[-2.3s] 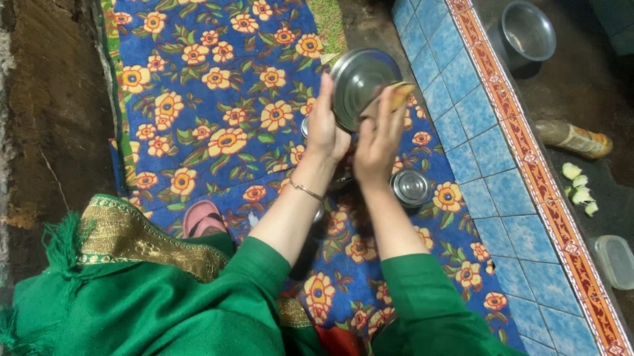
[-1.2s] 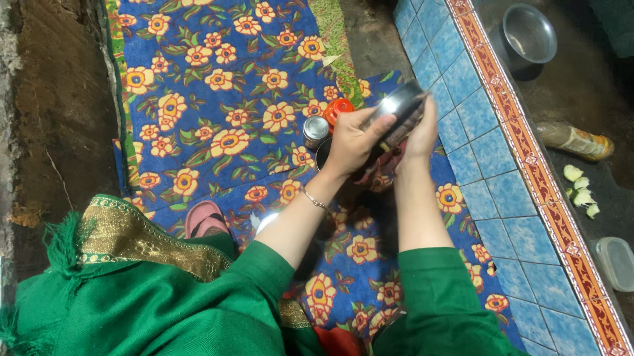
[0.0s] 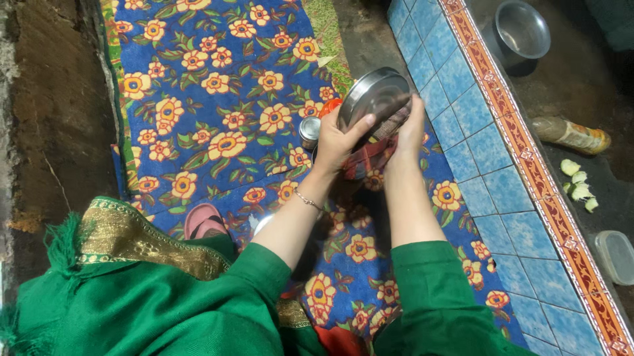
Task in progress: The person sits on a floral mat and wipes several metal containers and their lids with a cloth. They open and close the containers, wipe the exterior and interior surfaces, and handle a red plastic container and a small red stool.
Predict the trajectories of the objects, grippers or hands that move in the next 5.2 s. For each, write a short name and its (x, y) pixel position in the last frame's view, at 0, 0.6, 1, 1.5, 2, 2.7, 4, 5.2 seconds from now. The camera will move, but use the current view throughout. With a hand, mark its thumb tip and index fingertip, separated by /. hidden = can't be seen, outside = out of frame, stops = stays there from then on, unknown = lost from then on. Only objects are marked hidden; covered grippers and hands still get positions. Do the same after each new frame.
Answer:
round steel lid: (374, 102) (345, 104) (351, 108) (351, 108) (353, 108) (355, 106) (337, 105) (296, 160)
brown and red checked cloth: (378, 146) (371, 107) (369, 99) (368, 97) (358, 98) (355, 109) (377, 143) (393, 150)
left hand: (371, 119)/(371, 109) (308, 93)/(337, 84) (319, 96)/(345, 90) (325, 98)/(351, 90) (328, 97)/(352, 89) (320, 100)/(356, 104) (302, 91)/(327, 84) (287, 158)/(275, 151)
right hand: (414, 97)/(394, 99) (358, 120)/(372, 90) (353, 114)/(367, 84) (348, 113)/(356, 82) (335, 124)/(338, 91) (331, 141)/(332, 110) (387, 113)/(397, 88) (418, 105)/(426, 90)

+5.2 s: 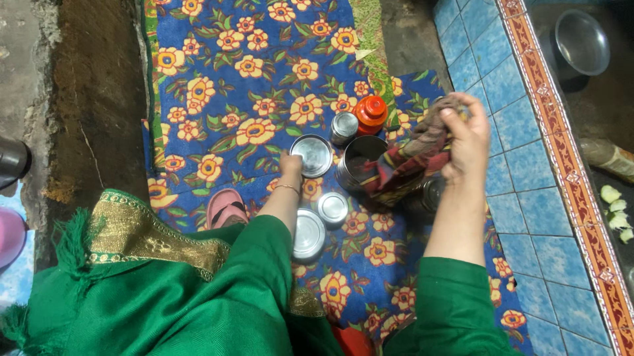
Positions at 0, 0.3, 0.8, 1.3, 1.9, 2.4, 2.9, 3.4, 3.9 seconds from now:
brown and red checked cloth: (414, 153) (441, 146) (411, 140) (412, 99) (414, 100) (409, 139) (435, 119) (380, 133) (404, 124)
large steel canister: (361, 164) (365, 158) (389, 118) (423, 160) (438, 167) (410, 165) (414, 155) (394, 134) (408, 156)
left hand: (301, 153)/(289, 145) (364, 171)/(356, 165) (383, 126)/(379, 116) (383, 102)/(368, 126) (390, 104)/(378, 126) (384, 106)/(363, 129) (397, 139)/(382, 134) (353, 90)/(349, 116) (365, 112)/(356, 136)
right hand: (444, 110)/(454, 94) (484, 101)/(499, 87) (436, 120)/(438, 106) (421, 90)/(408, 84) (425, 90)/(411, 99) (417, 104)/(390, 111) (429, 122)/(432, 116) (349, 149)/(370, 120) (413, 115)/(404, 101)

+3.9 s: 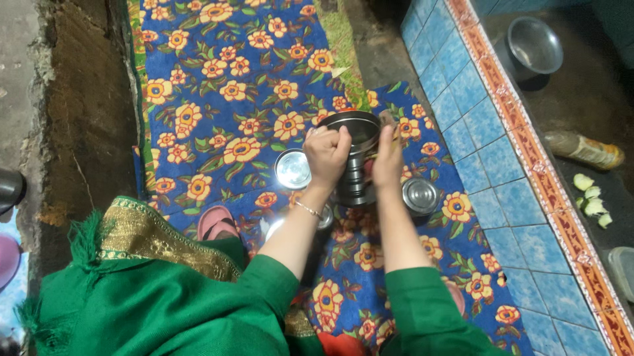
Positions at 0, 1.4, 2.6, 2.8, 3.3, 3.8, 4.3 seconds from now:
brown and red checked cloth: (384, 133) (386, 127) (367, 139) (370, 139) (362, 140) (390, 123) (379, 136)
large steel canister: (353, 156) (360, 180) (339, 142) (342, 156) (337, 149) (359, 171) (342, 142)
left hand: (345, 126)/(339, 149) (345, 145)/(333, 152) (324, 116)/(326, 143) (332, 122)/(325, 149) (332, 125)/(330, 151) (347, 146)/(333, 153) (360, 124)/(346, 145)
right hand: (391, 125)/(383, 113) (386, 138)/(380, 137) (337, 154)/(360, 126) (372, 125)/(366, 112) (343, 144)/(363, 121) (389, 125)/(381, 128) (368, 130)/(376, 112)

